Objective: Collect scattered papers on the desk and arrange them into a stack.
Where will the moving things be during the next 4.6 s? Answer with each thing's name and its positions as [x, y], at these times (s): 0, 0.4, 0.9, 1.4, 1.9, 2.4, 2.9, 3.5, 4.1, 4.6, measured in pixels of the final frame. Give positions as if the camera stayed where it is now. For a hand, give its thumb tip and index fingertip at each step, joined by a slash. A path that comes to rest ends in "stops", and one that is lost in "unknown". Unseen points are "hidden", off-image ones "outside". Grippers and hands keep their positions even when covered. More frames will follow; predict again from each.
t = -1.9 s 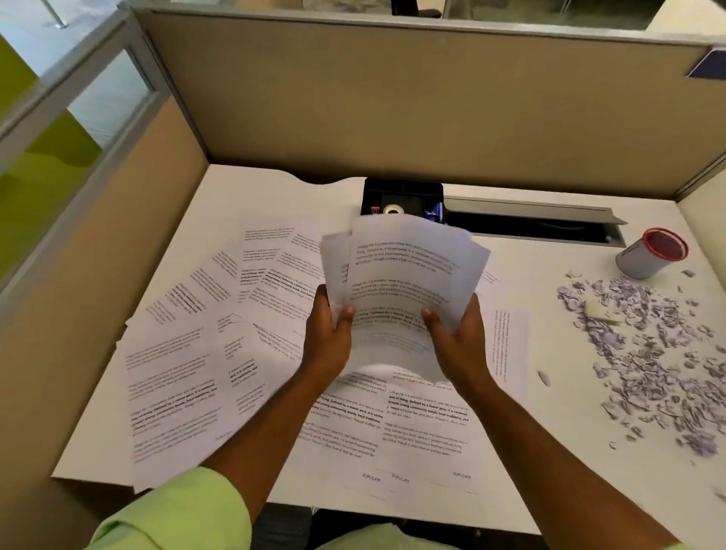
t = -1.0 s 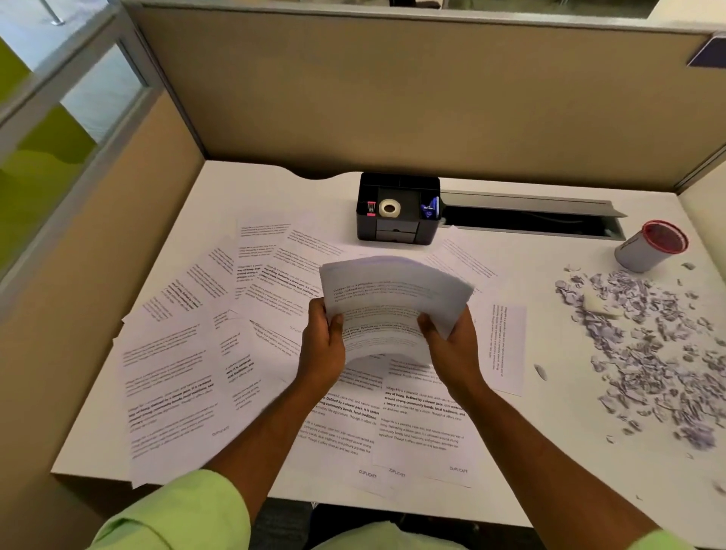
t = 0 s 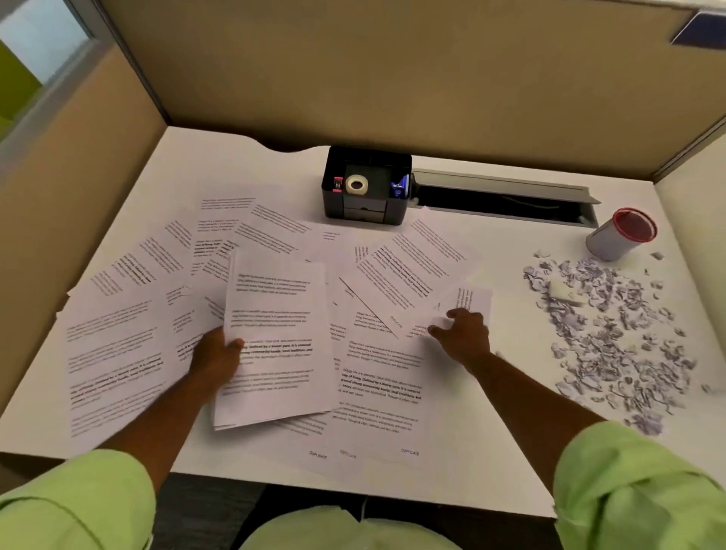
stack of printed papers: [276, 338] [274, 327] [273, 327] [277, 332] [251, 329] [215, 323] [225, 325] [242, 330] [251, 331] [266, 336]
printed paper sheet: [406, 268] [406, 268] [361, 225] [440, 205] [459, 205] [371, 229] [357, 246] [345, 263] [345, 265] [351, 250]
printed paper sheet: [383, 386] [383, 386] [384, 382] [402, 353] [390, 354] [370, 368] [368, 374] [330, 372] [314, 355] [280, 348]
left hand: [240, 340]/[234, 329] [241, 324]/[235, 319] [236, 325]/[233, 323] [241, 334]/[236, 329] [216, 340]/[209, 327] [184, 333]/[182, 323] [196, 332]/[197, 323] [220, 339]/[220, 330] [237, 343]/[242, 332] [235, 320]/[235, 312]
right hand: [425, 328]/[450, 319] [410, 294]/[476, 319] [401, 302]/[445, 308] [443, 278]/[454, 261] [469, 234]/[462, 214] [394, 281]/[403, 269] [396, 308]/[456, 305] [361, 351]/[404, 364] [342, 356]/[348, 343] [315, 336]/[316, 323]

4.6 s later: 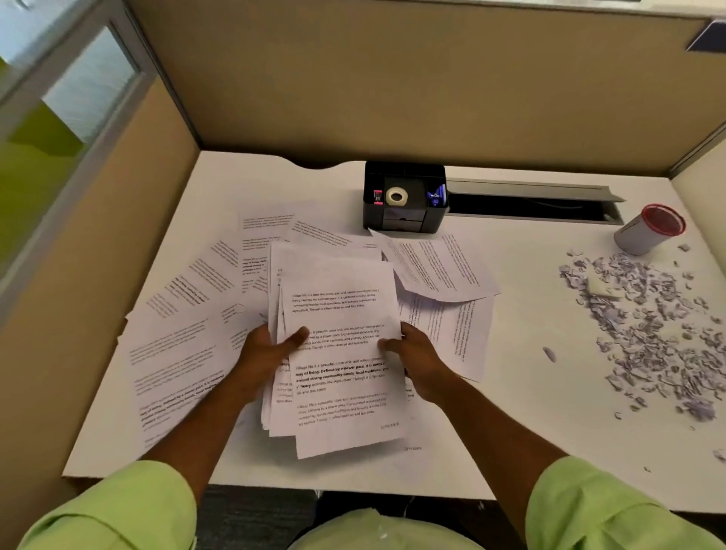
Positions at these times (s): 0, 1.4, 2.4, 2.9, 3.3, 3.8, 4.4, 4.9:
stack of printed papers: [335, 346] [358, 289] [366, 288] [331, 285] [344, 350] [348, 355] stops
printed paper sheet: [437, 266] [437, 266] [437, 266] [437, 266] [437, 266] [452, 228] [440, 239] [446, 255]
left hand: [308, 332]/[303, 324] [307, 267]/[296, 249] [325, 282]/[317, 265] [278, 271]/[272, 257] [300, 325]/[295, 316] [305, 329]/[300, 325] stops
right hand: [380, 343]/[378, 331] [390, 278]/[408, 261] [392, 296]/[408, 276] [416, 275]/[431, 267] [442, 301]/[453, 295] [439, 296]/[498, 277] [441, 322]/[484, 282] [435, 314]/[493, 310]

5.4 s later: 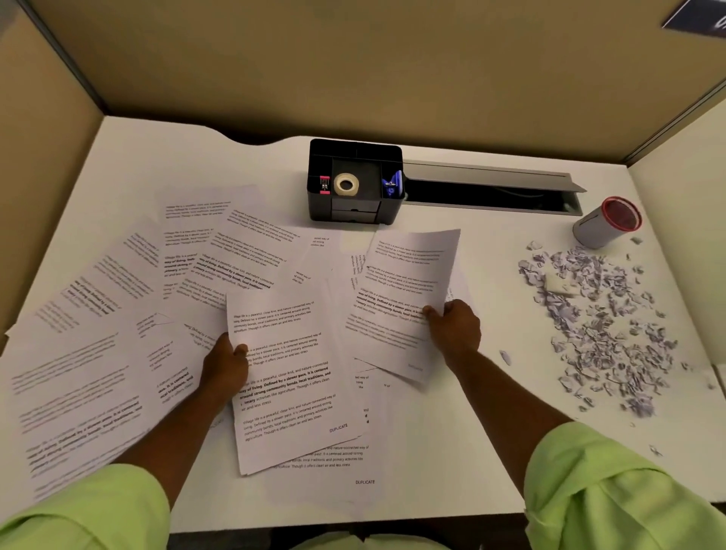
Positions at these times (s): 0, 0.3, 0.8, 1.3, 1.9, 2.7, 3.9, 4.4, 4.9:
stack of printed papers: [293, 374] [294, 374] [294, 377] [294, 379] [293, 379] [294, 380] [355, 276] [346, 317] [349, 317]
printed paper sheet: [403, 301] [455, 283] [455, 262] [441, 337] [413, 296] [405, 292] hidden hidden hidden
left hand: [243, 346]/[238, 340] [243, 348]/[239, 339] [243, 350]/[238, 341] [243, 350]/[238, 341] [243, 349]/[239, 342] [242, 349]/[239, 340] [294, 307]/[270, 263] [282, 308]/[269, 291] [293, 321]/[286, 298]
right hand: [428, 307]/[437, 313] [489, 272]/[487, 265] [484, 270]/[483, 264] [435, 361]/[442, 360] [392, 321]/[420, 338] [426, 317]/[441, 314] [395, 318]/[409, 276] [394, 316]/[402, 287] [383, 320]/[393, 294]

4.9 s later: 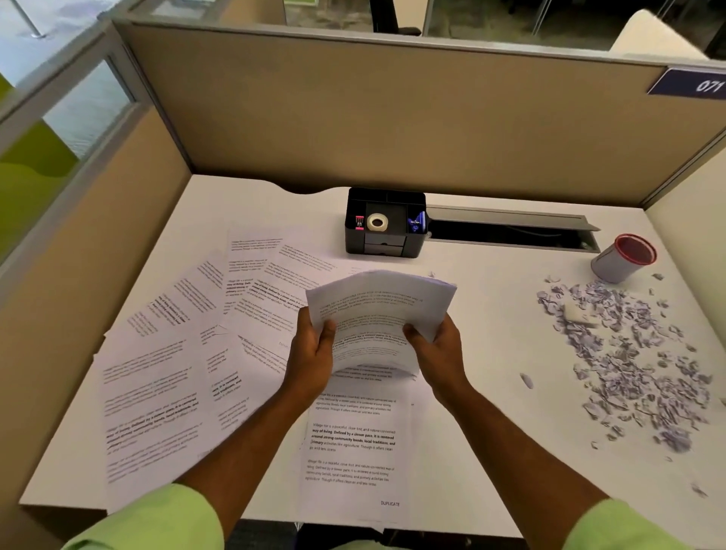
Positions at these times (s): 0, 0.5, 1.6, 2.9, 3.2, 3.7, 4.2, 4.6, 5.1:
stack of printed papers: [377, 321] [361, 306] [265, 390] [330, 355] [351, 348] [389, 282] [380, 312] [380, 313] [389, 286]
printed paper sheet: [357, 440] [357, 440] [345, 411] [402, 329] [396, 326] [404, 277] hidden hidden hidden
left hand: [331, 319]/[326, 301] [319, 319]/[319, 310] [222, 389]/[220, 377] [303, 346]/[305, 327] [328, 333]/[328, 315] [330, 313]/[320, 284] [336, 306]/[327, 284] [343, 315]/[325, 285] [318, 321]/[280, 320]
right hand: [406, 327]/[414, 306] [402, 315]/[407, 304] [363, 416]/[414, 400] [439, 330]/[435, 331] [430, 327]/[422, 325] [423, 305]/[423, 287] [418, 318]/[423, 293] [413, 305]/[426, 288] [434, 297]/[440, 285]

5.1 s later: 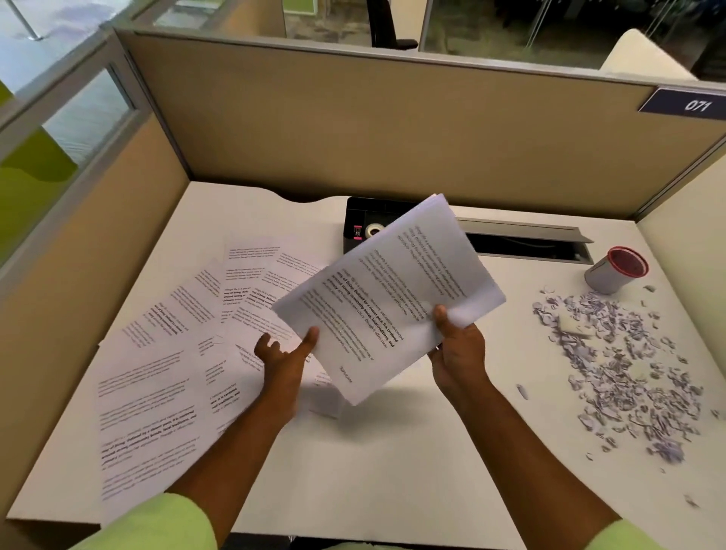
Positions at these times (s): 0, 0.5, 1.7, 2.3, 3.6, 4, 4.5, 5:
stack of printed papers: [388, 297] [380, 284] [380, 322] [387, 344] [381, 310] [396, 350] [395, 339] [398, 338]
left hand: [317, 332]/[279, 330] [314, 322]/[308, 302] [306, 318]/[304, 304] [320, 353]/[313, 338] [327, 302]/[330, 290] [348, 327]/[343, 306] [349, 327]/[347, 305] [350, 321]/[350, 304]
right hand: [432, 309]/[438, 297] [418, 320]/[422, 306] [445, 329]/[448, 319] [434, 359]/[445, 340] [448, 347]/[452, 328] [429, 349]/[436, 336] [442, 330]/[445, 295] [439, 323]/[484, 285]

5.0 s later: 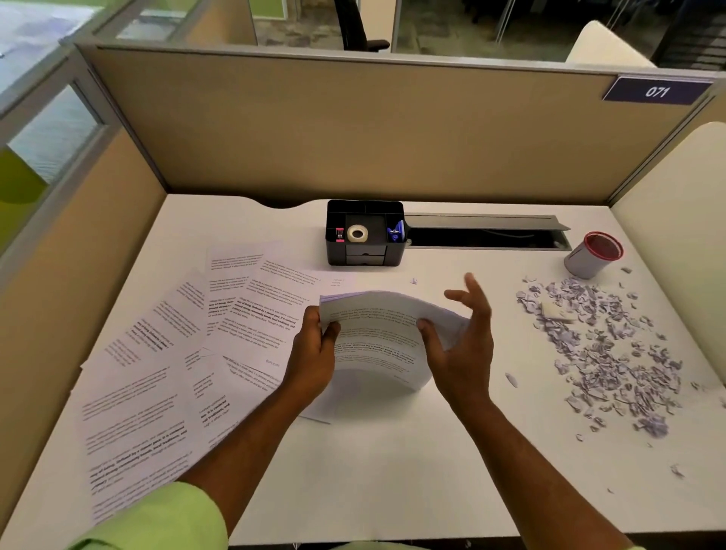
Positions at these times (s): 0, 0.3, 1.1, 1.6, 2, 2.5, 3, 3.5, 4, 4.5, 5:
stack of printed papers: [383, 337] [383, 334] [376, 338] [395, 354] stops
printed paper sheet: [264, 306] [264, 306] [264, 306] [264, 306] [264, 306] [264, 306] [264, 304] [262, 301] [264, 302] [259, 291] [256, 275]
left hand: [335, 323]/[335, 306] [332, 324]/[330, 303] [326, 332]/[324, 323] [295, 354]/[279, 347] [252, 336]/[233, 328] [263, 344]/[229, 296] [260, 346]/[229, 310] [243, 335]/[216, 309] [259, 339]/[213, 304] [250, 334]/[213, 310] [246, 322]/[244, 306]
right hand: [422, 320]/[463, 279] [425, 333]/[424, 329] [409, 345]/[410, 336] [418, 363]/[419, 357] [418, 357]/[421, 351] [409, 359]/[414, 354] [411, 362]/[416, 355] [413, 365]/[418, 359] [414, 362]/[418, 356] stops

